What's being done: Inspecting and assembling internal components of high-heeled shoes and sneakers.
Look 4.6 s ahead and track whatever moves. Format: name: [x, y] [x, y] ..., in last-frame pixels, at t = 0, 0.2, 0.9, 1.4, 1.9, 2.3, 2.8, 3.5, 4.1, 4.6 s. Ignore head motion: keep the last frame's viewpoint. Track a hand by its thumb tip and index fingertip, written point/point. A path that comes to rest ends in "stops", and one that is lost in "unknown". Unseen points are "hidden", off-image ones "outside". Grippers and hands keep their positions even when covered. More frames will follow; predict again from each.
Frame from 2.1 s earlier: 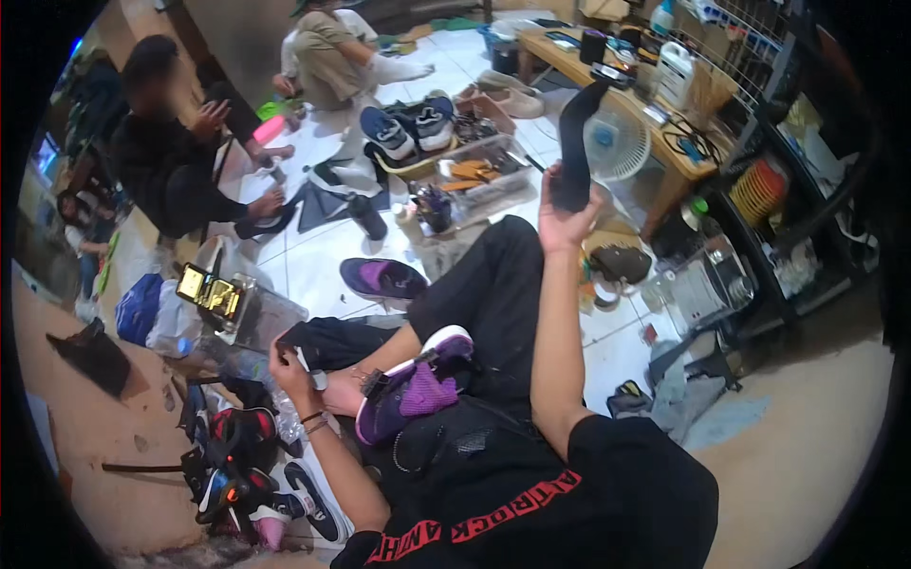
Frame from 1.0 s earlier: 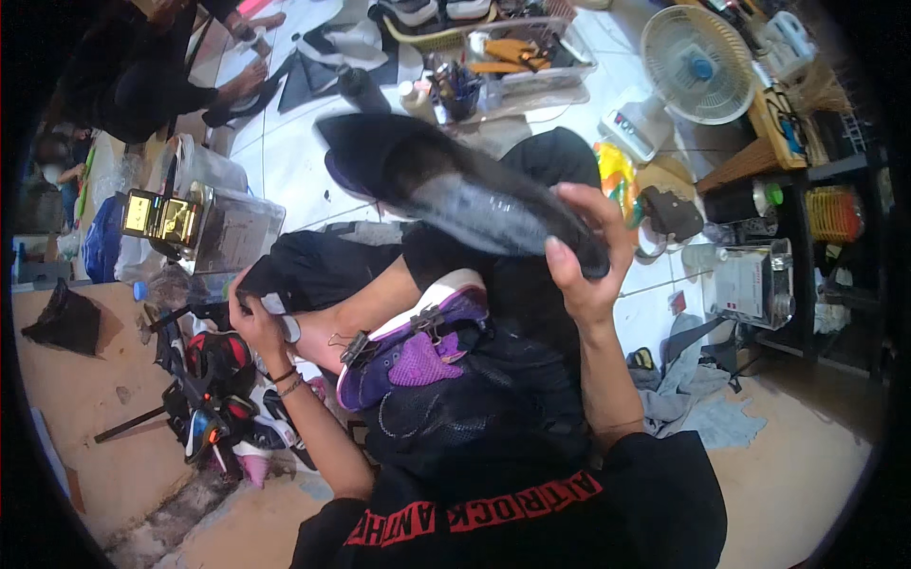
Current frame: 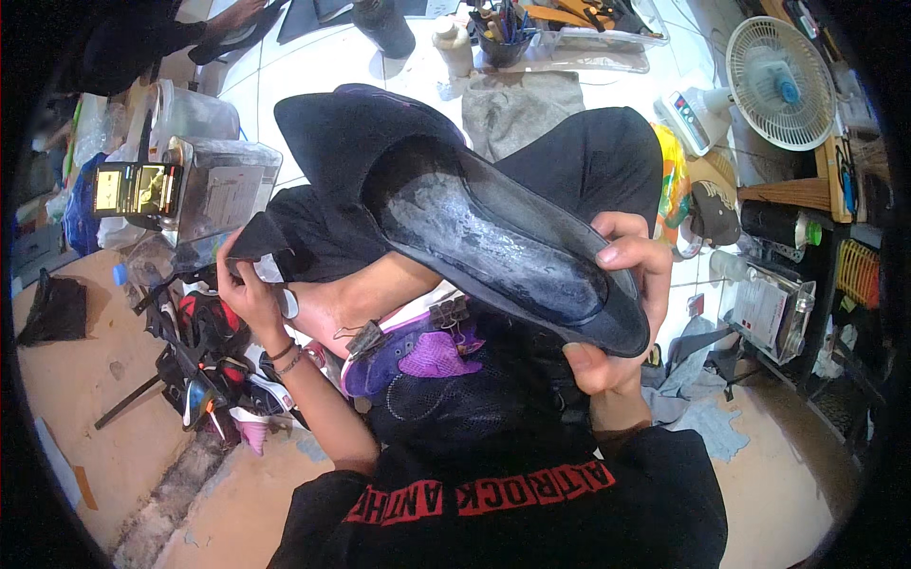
black pointed high-heeled shoe: [463, 220] [463, 221] [454, 236] [427, 286] [431, 289] [434, 288] [430, 294] [442, 281] [485, 241] [739, 78]
black insole with grey underside: [260, 245] [262, 243] [472, 491] [492, 470] [494, 468] [499, 470] [504, 471] [497, 436] [437, 459] [286, 253]
left hand: [239, 252]/[241, 234] [240, 252]/[241, 233] [433, 481]/[414, 418] [475, 458]/[432, 424] [466, 440]/[428, 420] [468, 446]/[432, 425] [471, 446]/[440, 426] [459, 438]/[438, 388] [392, 420]/[366, 375] [265, 248]/[247, 237]
right hand: [552, 355]/[601, 253] [541, 362]/[603, 264] [528, 416]/[625, 318] [533, 466]/[627, 372] [542, 476]/[634, 366] [552, 481]/[646, 371] [558, 490]/[650, 376] [545, 445]/[625, 339] [564, 407]/[650, 318] [781, 222]/[743, 157]

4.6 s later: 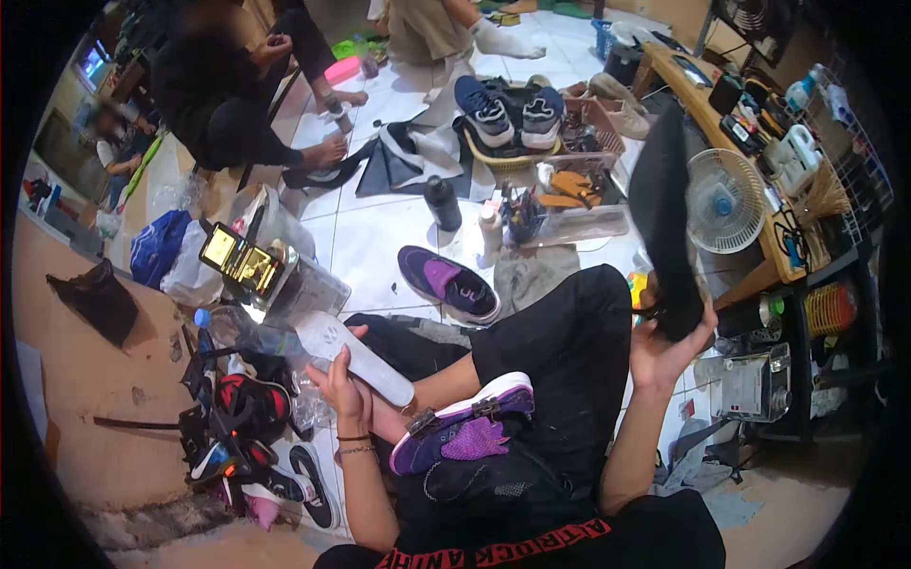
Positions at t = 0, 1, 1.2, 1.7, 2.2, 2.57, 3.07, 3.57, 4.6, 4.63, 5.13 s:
black pointed high-heeled shoe: [665, 220] [773, 247] [774, 245] [781, 247] [777, 246] [774, 246] [771, 250] [766, 202] [747, 258] [744, 258] [739, 258]
black insole with grey underside: [356, 358] [360, 355] [365, 352] [351, 364] [341, 384] [341, 401] [355, 404] [347, 400] [379, 337] [375, 353] [322, 360]
left hand: [343, 349]/[325, 339] [399, 369]/[371, 317] [410, 373]/[381, 324] [404, 386]/[374, 337] [409, 413]/[376, 357] [366, 408]/[345, 344] [366, 405]/[346, 334] [417, 497]/[388, 456] [388, 348]/[400, 331] [381, 349]/[394, 330] [278, 384]/[312, 317]
right hand: [709, 300]/[677, 271] [760, 322]/[745, 273] [762, 315]/[745, 270] [771, 316]/[753, 268] [768, 316]/[751, 265] [767, 317]/[748, 267] [763, 317]/[743, 271] [753, 315]/[735, 277] [744, 317]/[731, 289] [742, 315]/[728, 289] [734, 321]/[713, 286]

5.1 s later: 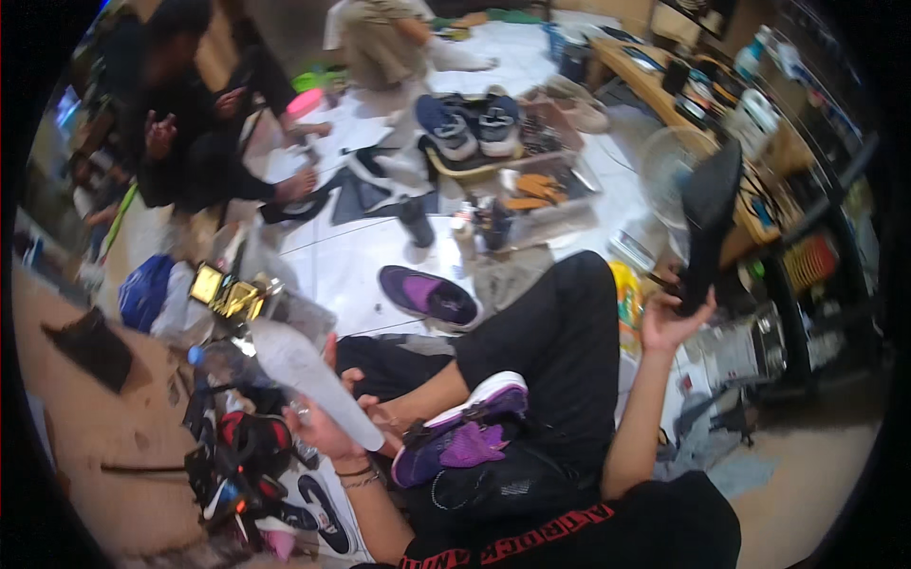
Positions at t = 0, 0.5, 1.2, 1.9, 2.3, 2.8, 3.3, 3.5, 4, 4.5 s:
black pointed high-heeled shoe: [707, 228] [707, 230] [711, 221] [699, 223] [631, 216] [574, 227] [571, 225] [566, 220] [595, 227] [590, 224]
black insole with grey underside: [316, 381] [321, 380] [317, 384] [318, 384] [315, 394] [499, 282] [515, 271] [528, 274] [375, 321] [391, 303]
left hand: [277, 408]/[302, 341] [282, 395]/[304, 341] [292, 388]/[307, 348] [293, 388]/[309, 351] [336, 364]/[334, 331] [489, 299]/[483, 209] [501, 289]/[509, 203] [514, 293]/[534, 227] [362, 314]/[374, 303] [374, 306]/[385, 295]
right hand: [712, 289]/[687, 259] [713, 288]/[688, 256] [708, 282]/[684, 252] [691, 290]/[661, 255] [656, 283]/[629, 261] [626, 279]/[597, 265] [626, 278]/[600, 263] [614, 278]/[586, 264] [615, 288]/[574, 271] [617, 285]/[571, 268]

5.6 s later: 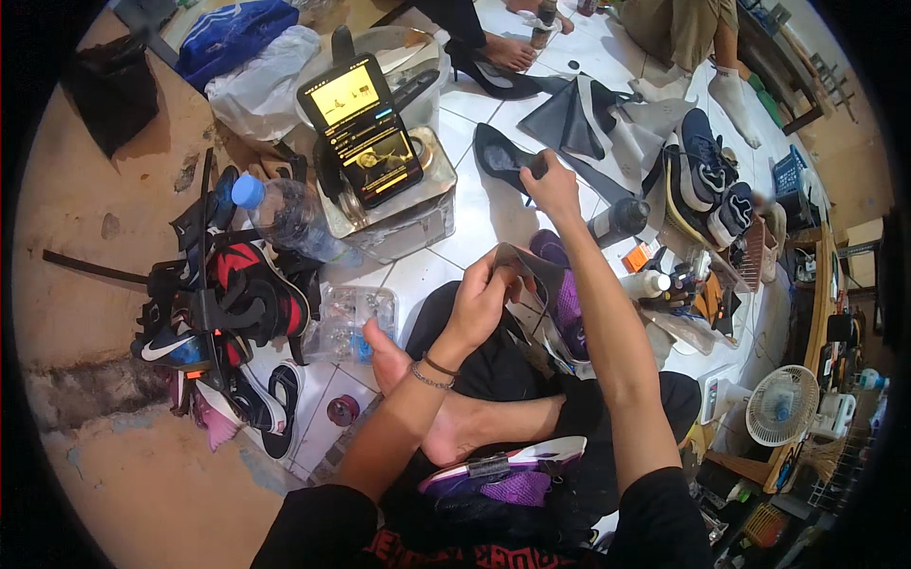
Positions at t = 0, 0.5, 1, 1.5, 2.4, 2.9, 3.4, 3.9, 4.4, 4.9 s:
black pointed high-heeled shoe: [507, 161] [505, 173] [620, 193] [768, 387] [694, 291] [539, 175] [529, 158] [527, 167] [518, 172] [526, 180]
black insole with grey underside: [530, 270] [540, 285] [504, 272] [501, 257] [668, 313] [608, 252] [572, 244] [570, 253] [536, 240] [561, 266]
left hand: [510, 260]/[531, 258] [519, 269]/[538, 269] [490, 256]/[502, 265] [496, 256]/[502, 258] [675, 287]/[679, 286] [583, 235]/[589, 222] [565, 222]/[578, 215] [570, 224]/[582, 223] [526, 201]/[552, 218] [548, 231]/[570, 243]
right hand: [523, 170]/[539, 161] [521, 186]/[538, 173] [659, 222]/[653, 221] [739, 430]/[739, 410] [706, 372]/[697, 328] [561, 202]/[569, 187] [523, 186]/[530, 157] [526, 200]/[525, 170] [530, 202]/[528, 171] [550, 206]/[561, 209]

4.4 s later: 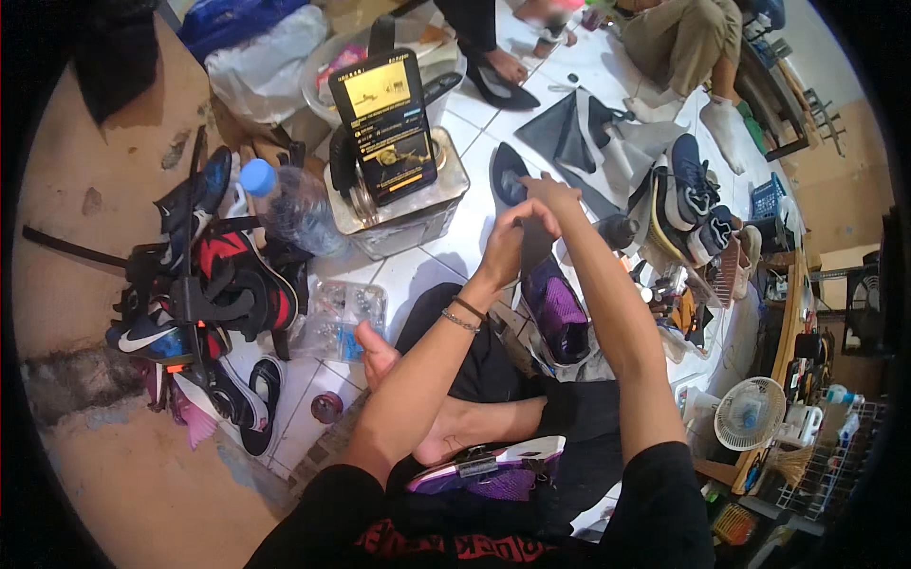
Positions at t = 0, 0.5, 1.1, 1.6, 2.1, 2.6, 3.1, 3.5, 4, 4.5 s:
black pointed high-heeled shoe: [511, 178] [517, 184] [735, 408] [725, 419] [678, 453] [714, 438] [756, 472] [746, 490] [714, 462] [587, 453]
black insole with grey underside: [537, 249] [557, 275] [513, 232] [585, 256] [568, 230] [585, 251] [570, 257] [558, 267] [568, 284] [645, 443]
left hand: [533, 212]/[551, 229] [551, 242]/[565, 253] [523, 204]/[533, 208] [574, 254]/[568, 264] [566, 243]/[561, 250] [577, 257]/[569, 263] [581, 263]/[578, 258] [573, 265]/[575, 252] [590, 282]/[586, 273] [621, 464]/[691, 398]
right hand: [521, 208]/[520, 178] [541, 214]/[550, 217] [709, 454]/[707, 427] [690, 468]/[708, 442] [606, 533]/[665, 539] [695, 513]/[700, 474] [720, 515]/[728, 479] [716, 524]/[724, 491] [679, 506]/[697, 498] [580, 509]/[607, 496]

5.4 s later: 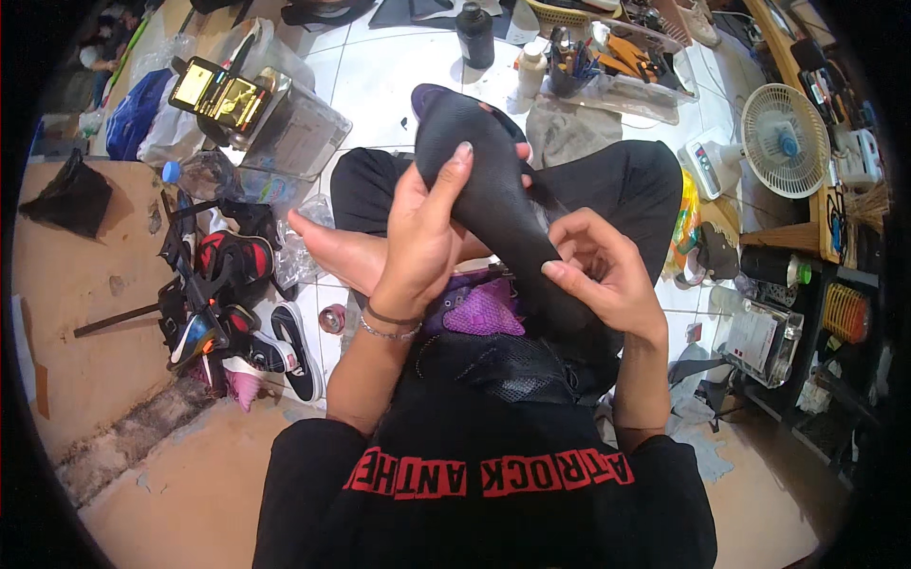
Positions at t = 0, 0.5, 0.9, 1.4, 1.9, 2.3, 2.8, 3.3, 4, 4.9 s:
black insole with grey underside: [498, 211] [520, 224] [564, 177] [552, 8] [551, 79] [557, 80] [559, 79] [413, 71] [387, 79] [393, 85]
left hand: [466, 147]/[492, 133] [476, 178]/[476, 157] [544, 151]/[551, 121] outside [403, 105]/[401, 109] [435, 73]/[434, 60] outside [364, 40]/[449, 22] [307, 77]/[384, 17] [306, 78]/[384, 17]
right hand: [544, 273]/[544, 240] [594, 288]/[596, 249] [620, 252]/[629, 181] [575, 33]/[568, 22] [552, 75]/[541, 66] [563, 70]/[552, 66] [560, 67]/[555, 59] [427, 93]/[415, 58] [398, 95]/[385, 83] [396, 93]/[396, 80]

